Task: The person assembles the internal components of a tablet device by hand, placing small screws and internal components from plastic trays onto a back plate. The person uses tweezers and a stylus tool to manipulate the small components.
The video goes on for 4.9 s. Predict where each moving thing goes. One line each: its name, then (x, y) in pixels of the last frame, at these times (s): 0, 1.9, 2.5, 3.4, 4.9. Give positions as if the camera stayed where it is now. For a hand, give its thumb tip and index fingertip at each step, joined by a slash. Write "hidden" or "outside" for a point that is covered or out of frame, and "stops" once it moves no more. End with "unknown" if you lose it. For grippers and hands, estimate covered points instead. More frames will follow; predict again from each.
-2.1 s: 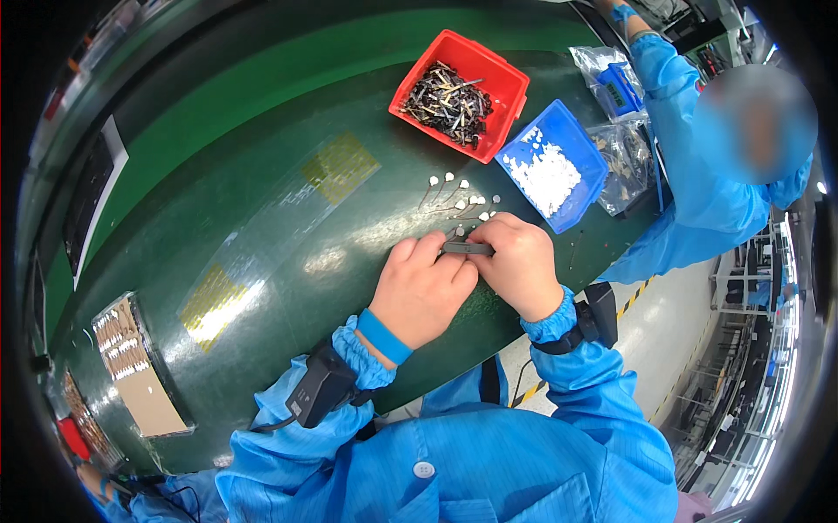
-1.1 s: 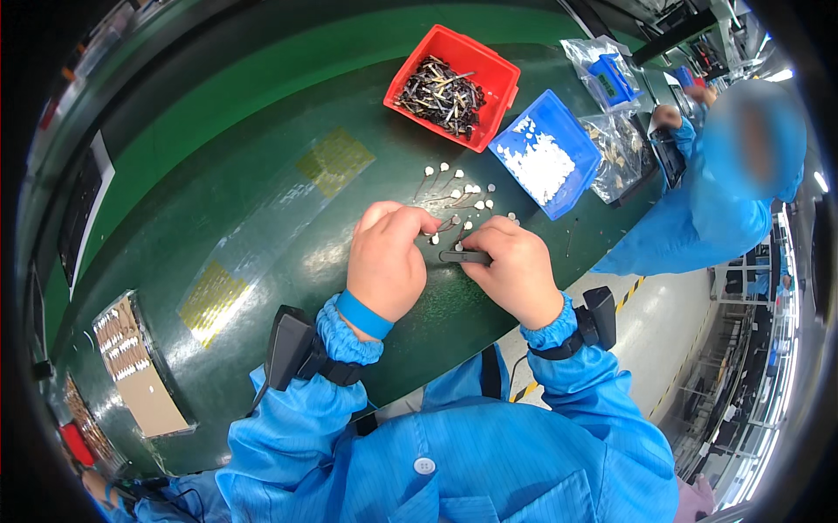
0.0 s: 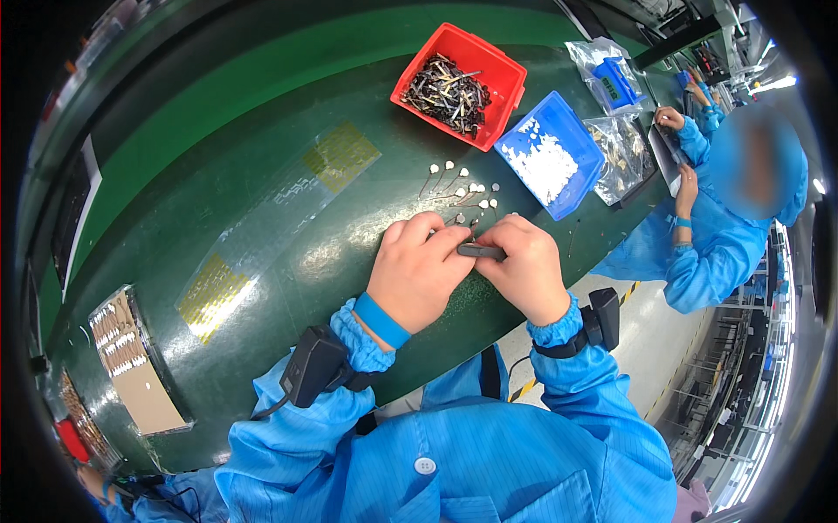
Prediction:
black tweezers: (481, 251) (565, 228) (516, 216) (482, 229) (444, 237)
left hand: (447, 267)/(467, 254) (458, 266)/(467, 244) (459, 266)/(468, 242) (469, 274)/(473, 258) (372, 218)/(388, 181)
right hand: (482, 254)/(488, 247) (537, 234)/(537, 225) (500, 227)/(502, 219) (488, 235)/(492, 225) (453, 236)/(442, 218)

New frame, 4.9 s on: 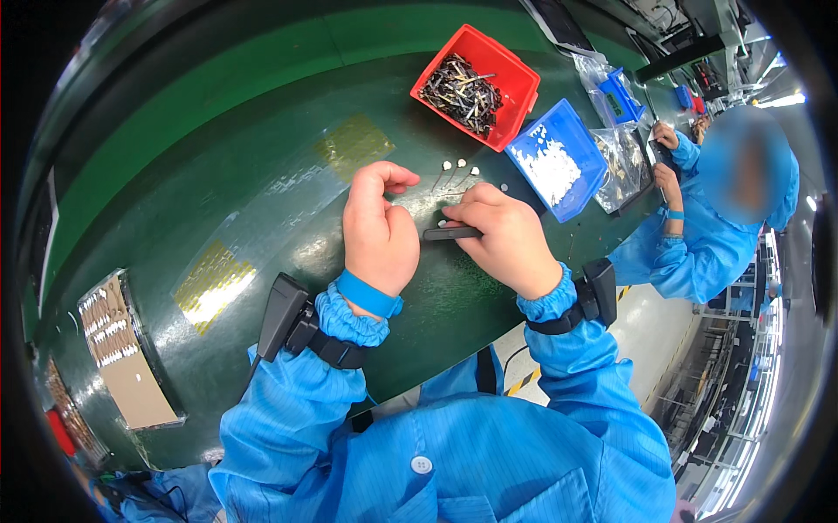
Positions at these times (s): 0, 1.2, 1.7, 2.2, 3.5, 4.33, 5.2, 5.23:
black tweezers: (452, 234) (493, 182) (474, 180) (459, 198) (460, 235) (540, 184) (500, 240) (509, 235)
white coin motor with wires: hidden hidden hidden hidden hidden (483, 206) (473, 226) (476, 225)
left hand: (384, 211)/(402, 175) (406, 215)/(423, 206) (426, 227)/(439, 221) (435, 229)/(435, 226) (417, 219)/(429, 210) (459, 223)/(465, 209) (467, 232)/(467, 224) (466, 232)/(467, 223)
right hand: (460, 234)/(452, 215) (465, 198)/(470, 193) (463, 202)/(469, 202) (456, 213)/(468, 205) (467, 240)/(459, 225) (491, 207)/(495, 199) (478, 231)/(487, 222) (488, 225)/(498, 216)

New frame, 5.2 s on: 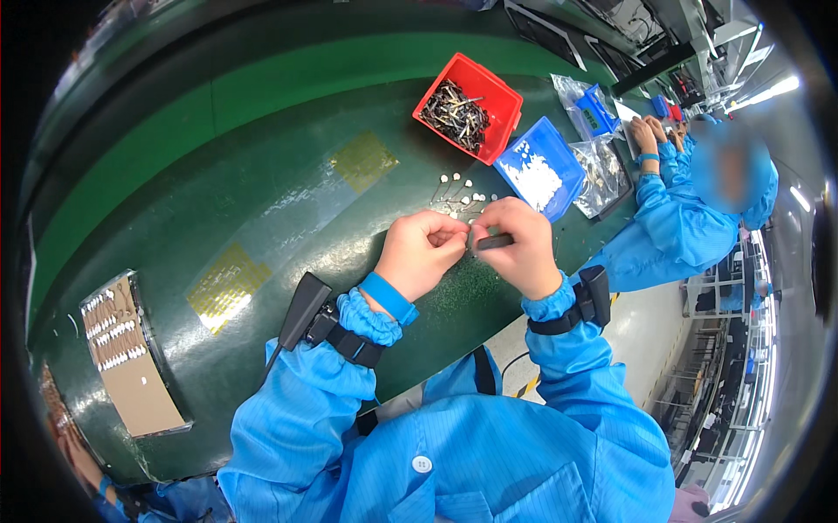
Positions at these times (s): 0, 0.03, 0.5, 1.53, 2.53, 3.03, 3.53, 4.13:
black tweezers: (494, 242) (501, 238) (562, 186) (482, 241) (560, 244) (501, 278) (502, 285) (514, 286)
left hand: (463, 238)/(463, 230) (463, 237)/(463, 230) (460, 237)/(461, 229) (454, 256)/(452, 252) (333, 284)/(328, 274) (130, 331)/(127, 328) (130, 280)/(126, 284) (130, 279)/(123, 280)
right hand: (473, 235)/(482, 226) (482, 230)/(490, 221) (562, 199)/(564, 184) (485, 245)/(482, 233) (528, 222)/(521, 216) (470, 262)/(465, 259) (474, 269)/(469, 269) (487, 269)/(482, 266)

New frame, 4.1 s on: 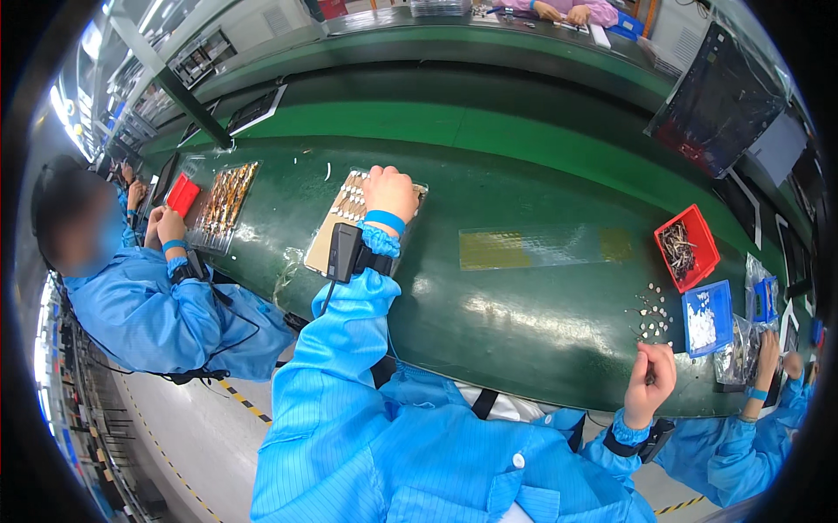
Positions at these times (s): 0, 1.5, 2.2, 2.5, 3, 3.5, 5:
black tweezers: (649, 374) (650, 387) (663, 395) (654, 391) (701, 370) (652, 414) (604, 408)
black tablet back plate: hidden hidden hidden hidden hidden (746, 208) (699, 180)
white foam sheet: hidden hidden hidden hidden hidden (763, 225) (726, 201)
left hand: (407, 191)/(400, 187) (624, 362)/(633, 357) (640, 371)/(645, 365) (643, 368)/(644, 364) (650, 359)/(650, 358) (647, 334)/(653, 328) (611, 123)/(613, 122)
right hand: (642, 353)/(641, 348) (641, 377)/(648, 373) (653, 374)/(662, 369) (655, 369)/(664, 367) (694, 364)/(705, 346) (637, 383)/(645, 374) (589, 394)/(595, 386)

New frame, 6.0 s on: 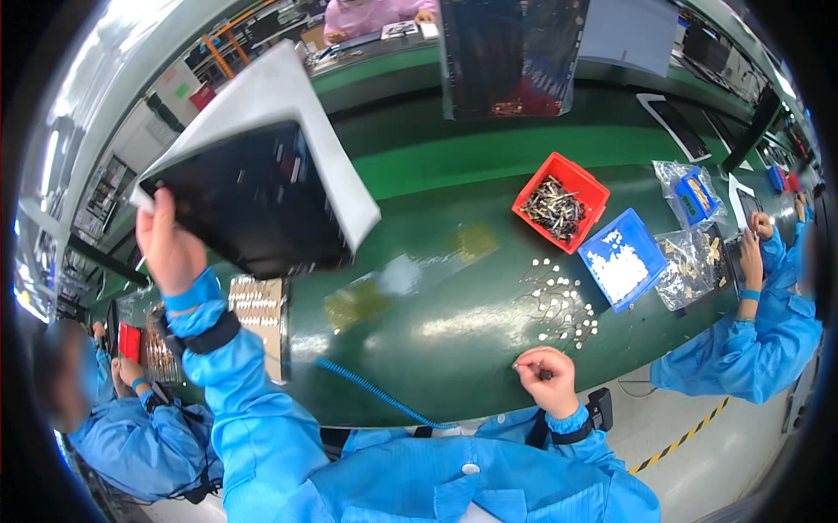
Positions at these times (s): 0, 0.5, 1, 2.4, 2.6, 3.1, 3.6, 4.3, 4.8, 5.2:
black tweezers: (545, 375) (575, 359) (473, 402) (558, 189) (559, 191) (569, 192) (558, 253) (480, 347) (492, 288) (492, 283)
black tablet back plate: (255, 203) (378, 374) (421, 369) (436, 369) (438, 368) (437, 369) (425, 372) (425, 372) (407, 367) (409, 368)
white foam sheet: (281, 111) (452, 398) (424, 420) (458, 409) (460, 409) (460, 409) (444, 410) (444, 410) (423, 303) (422, 305)
small flex cable strip: hidden hidden hidden hidden hidden hidden (511, 268) (438, 350) hidden hidden
left hand: (162, 192)/(166, 178) (399, 294)/(404, 294) (466, 295)/(448, 294) (460, 304)/(451, 303) (460, 307)/(452, 304) (460, 304)/(452, 303) (472, 308)/(471, 284) (422, 359)/(419, 350) (370, 326)/(368, 317) (368, 329)/(367, 317)
right hand: (519, 370)/(521, 365) (542, 353)/(544, 348) (470, 407)/(465, 398) (558, 209)/(568, 202) (558, 211)/(568, 205) (569, 218)/(578, 209) (522, 267)/(525, 265) (450, 356)/(452, 349) (481, 301)/(490, 302) (484, 300)/(497, 297)

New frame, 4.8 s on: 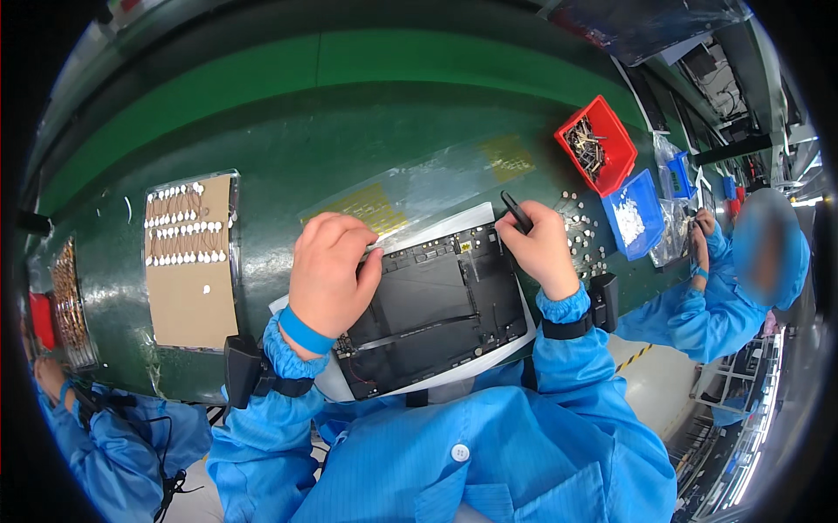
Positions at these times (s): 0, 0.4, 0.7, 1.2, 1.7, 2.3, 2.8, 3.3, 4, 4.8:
black tweezers: (516, 212) (515, 206) (503, 206) (467, 207) (464, 214) (464, 214) (468, 214) (500, 246) (497, 244) (493, 249)
white foam sheet: (445, 222) (444, 225) (413, 242) stops
left hand: (370, 253)/(370, 240) (368, 257)/(370, 241) (375, 266)/(380, 233) (382, 277)/(383, 236) (380, 280)/(384, 236) unknown
right hand: (502, 225)/(509, 227) (503, 225)/(518, 223) (504, 207)/(511, 213) (432, 218)/(444, 200) (431, 221)/(448, 210) (430, 221)/(446, 212) (441, 219)/(458, 209) (473, 249)/(488, 243) (469, 246)/(482, 240) (463, 250)/(477, 243)

